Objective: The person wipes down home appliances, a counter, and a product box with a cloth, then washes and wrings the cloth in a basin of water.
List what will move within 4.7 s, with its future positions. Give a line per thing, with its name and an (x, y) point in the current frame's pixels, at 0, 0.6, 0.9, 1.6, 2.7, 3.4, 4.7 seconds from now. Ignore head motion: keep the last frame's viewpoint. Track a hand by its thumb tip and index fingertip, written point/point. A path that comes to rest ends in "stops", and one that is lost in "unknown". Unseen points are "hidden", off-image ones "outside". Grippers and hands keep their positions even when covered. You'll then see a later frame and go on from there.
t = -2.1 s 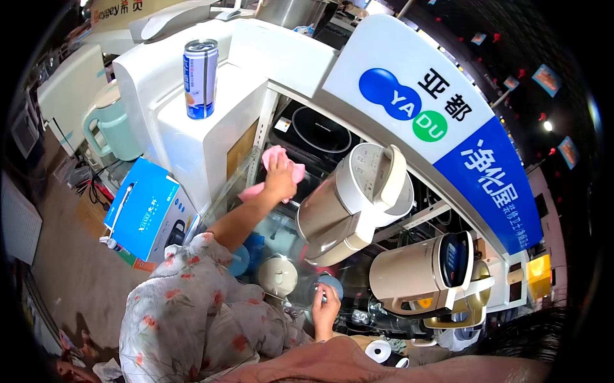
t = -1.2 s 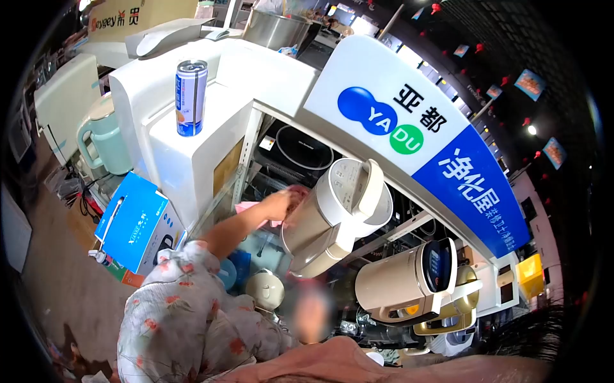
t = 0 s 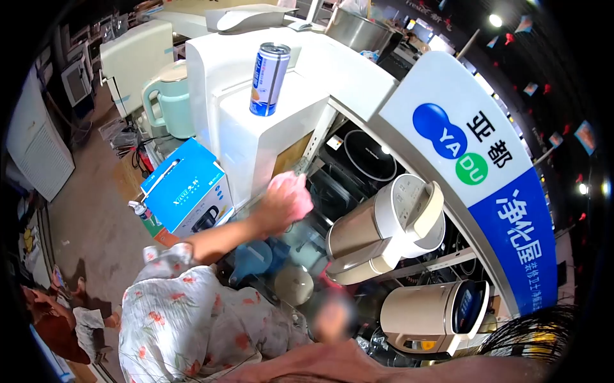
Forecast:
pink cloth: (291, 194) (246, 225) (287, 203) (280, 202) (319, 268) (358, 303) (334, 308)
left hand: (295, 212)/(305, 186) (244, 249)/(251, 230) (280, 223)/(291, 204) (281, 230)/(289, 206) (302, 268)/(313, 255) (261, 133)/(217, 87) (238, 130)/(223, 105)
right hand: (330, 305)/(330, 302) (327, 304)/(327, 302) (327, 303)/(326, 300) (325, 304)/(324, 302) (282, 286)/(299, 266) (336, 311)/(354, 299) (348, 296)/(375, 289)

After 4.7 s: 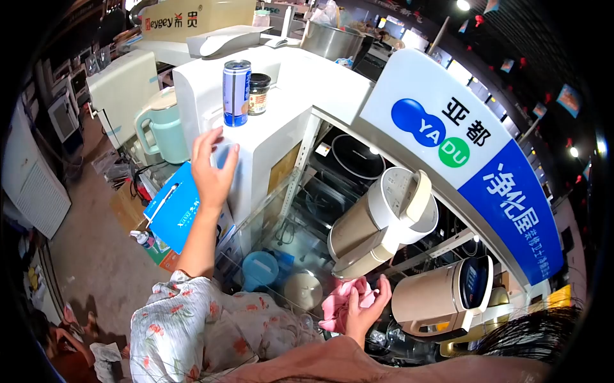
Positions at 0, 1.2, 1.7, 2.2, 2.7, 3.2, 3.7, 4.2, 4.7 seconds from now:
pink cloth: (345, 303) (347, 301) (290, 269) (284, 259) (284, 263) (298, 245) (308, 268) (314, 272) (279, 212)
blue and white drink can: (236, 93) (186, 152) (268, 224) (277, 261) (255, 220) (260, 209) (308, 212) stops
left hand: (234, 148)/(217, 127) (195, 162)/(191, 144) (275, 246)/(269, 216) (288, 275)/(294, 248) (273, 239)/(263, 217) (270, 230)/(264, 201) (311, 229)/(306, 205) (260, 123)/(226, 92) (258, 113)/(241, 83)
right hand: (356, 290)/(381, 278) (343, 307)/(358, 300) (305, 268)/(315, 259) (288, 229)/(286, 229) (285, 243)/(283, 242) (271, 245)/(284, 228) (297, 278)/(311, 257) (301, 276)/(305, 263) (291, 192)/(287, 183)

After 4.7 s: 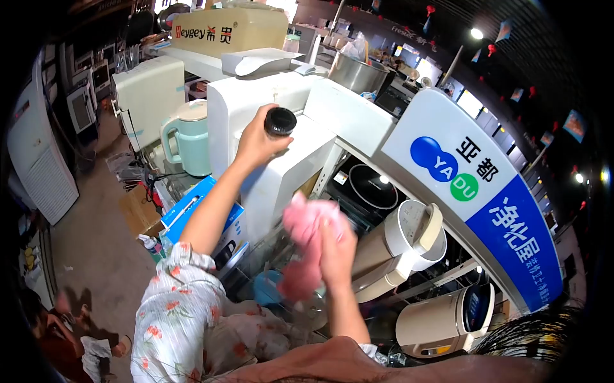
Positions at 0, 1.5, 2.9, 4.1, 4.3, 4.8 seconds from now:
pink cloth: (308, 235) (284, 150) (278, 175) (264, 198) (261, 172) (258, 165)
small glass jar with black lid: (279, 124) (194, 217) (259, 114) (316, 116) stops
left hand: (291, 139)/(277, 109) (210, 225)/(184, 195) (275, 131)/(263, 101) (272, 198)/(274, 166) (275, 142)/(279, 126) (268, 137)/(265, 127)
right hand: (322, 217)/(317, 208) (263, 136)/(266, 130) (267, 178)/(279, 165) (305, 209)/(284, 197) (268, 233)/(272, 210) (290, 267)/(281, 258)

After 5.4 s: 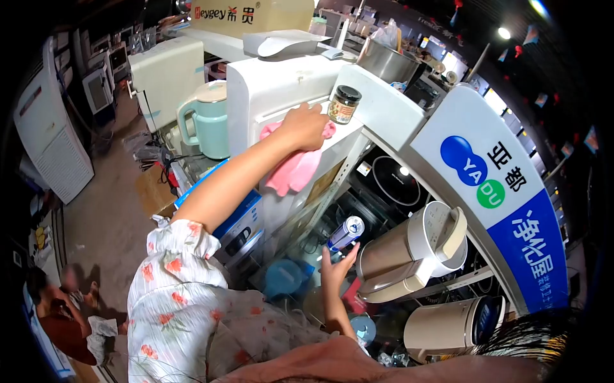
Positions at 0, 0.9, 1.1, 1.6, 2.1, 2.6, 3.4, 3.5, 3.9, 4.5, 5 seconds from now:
pink cloth: (296, 163) (303, 155) (297, 157) (293, 154) (287, 182) (280, 187) (276, 191) (264, 181) (270, 193) (264, 180) (278, 197)
blue and white drink can: (345, 235) (354, 237) (356, 243) (358, 250) (364, 134) (323, 103) stops
left hand: (318, 135)/(321, 127) (330, 136)/(332, 130) (321, 137)/(331, 132) (327, 133)/(338, 129) (294, 158)/(305, 146) (285, 153)/(273, 135) (293, 144)/(295, 138) (281, 133)/(283, 128) (288, 145)/(291, 141) (289, 153)/(296, 144) (305, 158)/(309, 149)
right hand: (324, 250)/(359, 243) (336, 234)/(349, 234) (337, 240)/(350, 236) (335, 247)/(349, 242) (337, 136)/(357, 130) (301, 110)/(321, 106) stops

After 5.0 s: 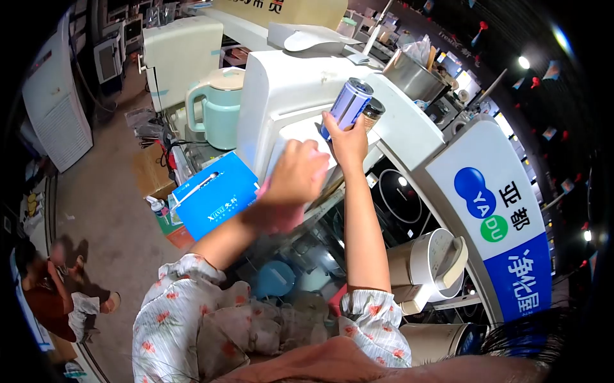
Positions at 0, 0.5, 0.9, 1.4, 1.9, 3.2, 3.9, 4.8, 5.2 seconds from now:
pink cloth: (287, 206) (279, 196) (273, 189) (273, 198) (267, 200) (265, 194) (270, 190) (274, 186) (277, 182)
left hand: (321, 168)/(326, 160) (290, 143)/(290, 128) (288, 148)/(289, 134) (288, 154)/(288, 135) (295, 148)/(299, 134) (300, 155)/(309, 147) (303, 150)/(311, 144) (318, 151)/(318, 148) (314, 135)/(315, 132)

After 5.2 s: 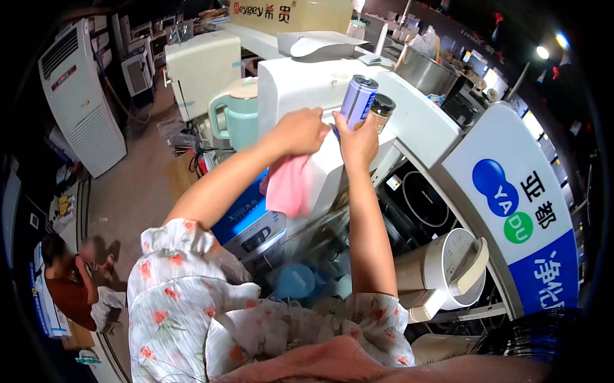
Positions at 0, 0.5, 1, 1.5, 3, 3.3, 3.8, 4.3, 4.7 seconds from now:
pink cloth: (289, 182) (274, 188) (271, 191) (276, 183) (282, 197) (285, 191) (287, 210) (268, 195) (267, 191)
left hand: (323, 135)/(325, 133) (305, 157)/(314, 149) (312, 151)/(322, 146) (304, 152)/(306, 151) (312, 161)/(323, 152) (327, 149)/(327, 147) (285, 185)/(273, 167) (304, 179)/(291, 159) (309, 163)/(297, 144)
right hand: (334, 117)/(359, 120) (339, 115)/(369, 112) (337, 117)/(367, 113) (339, 114)/(370, 110) (341, 115)/(369, 111) (337, 116)/(365, 114) stops

